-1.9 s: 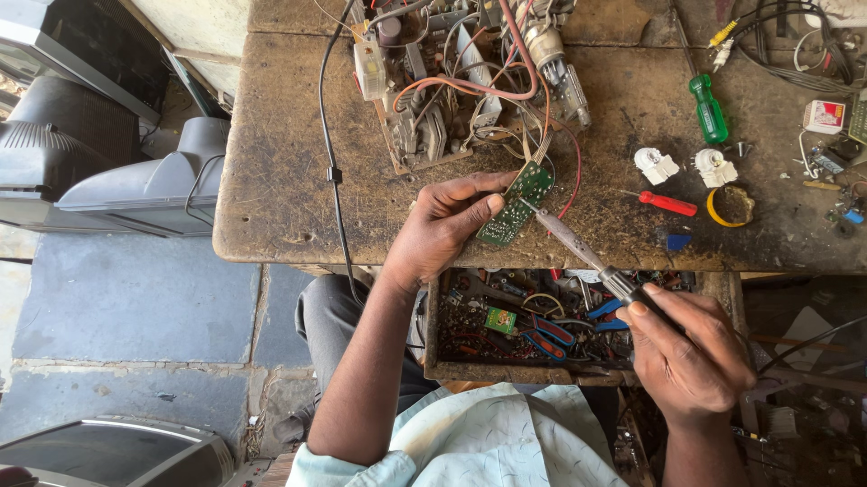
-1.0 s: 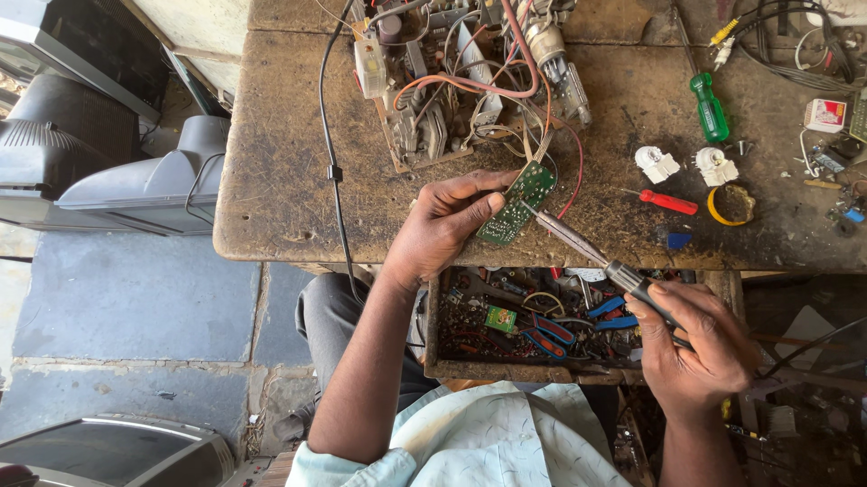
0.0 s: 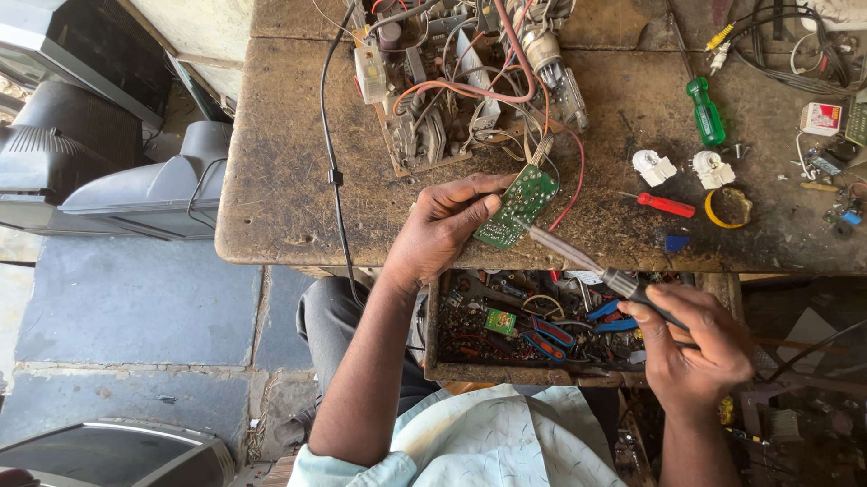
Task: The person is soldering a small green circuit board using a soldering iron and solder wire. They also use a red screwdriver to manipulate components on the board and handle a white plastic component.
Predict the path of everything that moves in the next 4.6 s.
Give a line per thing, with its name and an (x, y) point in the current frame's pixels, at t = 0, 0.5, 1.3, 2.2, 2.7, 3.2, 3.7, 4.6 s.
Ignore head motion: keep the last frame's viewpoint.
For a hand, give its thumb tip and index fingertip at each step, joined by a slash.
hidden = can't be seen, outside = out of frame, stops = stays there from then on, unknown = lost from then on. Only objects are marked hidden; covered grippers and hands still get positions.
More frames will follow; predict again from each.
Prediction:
right hand: (644, 298)/(654, 288) (646, 295)/(662, 286) (624, 306)/(644, 298) (617, 309)/(641, 299) (612, 310)/(630, 303) (645, 307)/(673, 303) (636, 301)/(666, 297) (625, 304)/(650, 297)

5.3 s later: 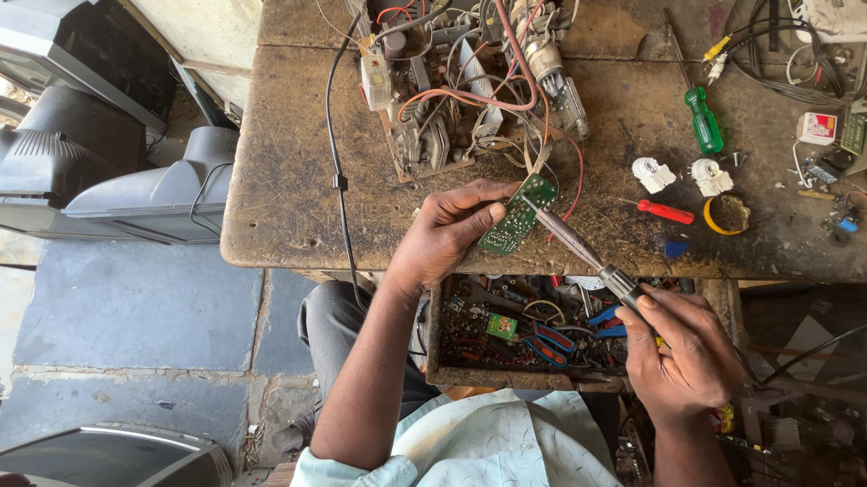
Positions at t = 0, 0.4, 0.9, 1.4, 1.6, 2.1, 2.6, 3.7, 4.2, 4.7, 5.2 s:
black-handled soldering iron: (618, 283) (642, 279) (644, 272) (635, 270) (637, 269) (633, 273) (633, 273) (653, 257) (652, 248) (646, 259) (656, 260)
right hand: (621, 306)/(646, 299) (651, 303)/(676, 297) (654, 293)/(679, 287) (645, 291)/(668, 283) (646, 291)/(671, 282) (638, 296)/(659, 284) (639, 299)/(661, 289) (671, 270)/(682, 253) (672, 265)/(684, 249) (663, 280)/(676, 265) (675, 279)/(690, 269)

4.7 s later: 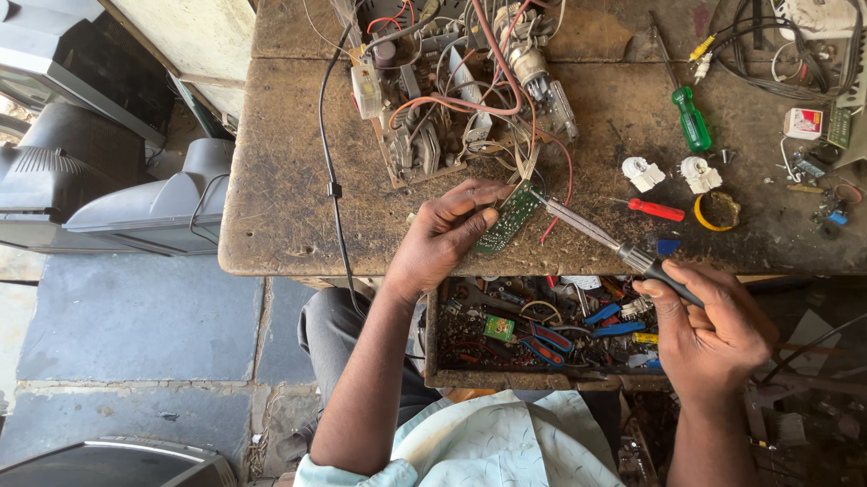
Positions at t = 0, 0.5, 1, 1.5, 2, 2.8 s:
black-handled soldering iron: (639, 261) (649, 261) (632, 264) (630, 265) (626, 267) (659, 277)
right hand: (657, 281)/(669, 266) (668, 280)/(683, 269) (641, 282)/(661, 276) (638, 287)/(659, 279) (631, 285)/(644, 283) (664, 288)/(685, 288)

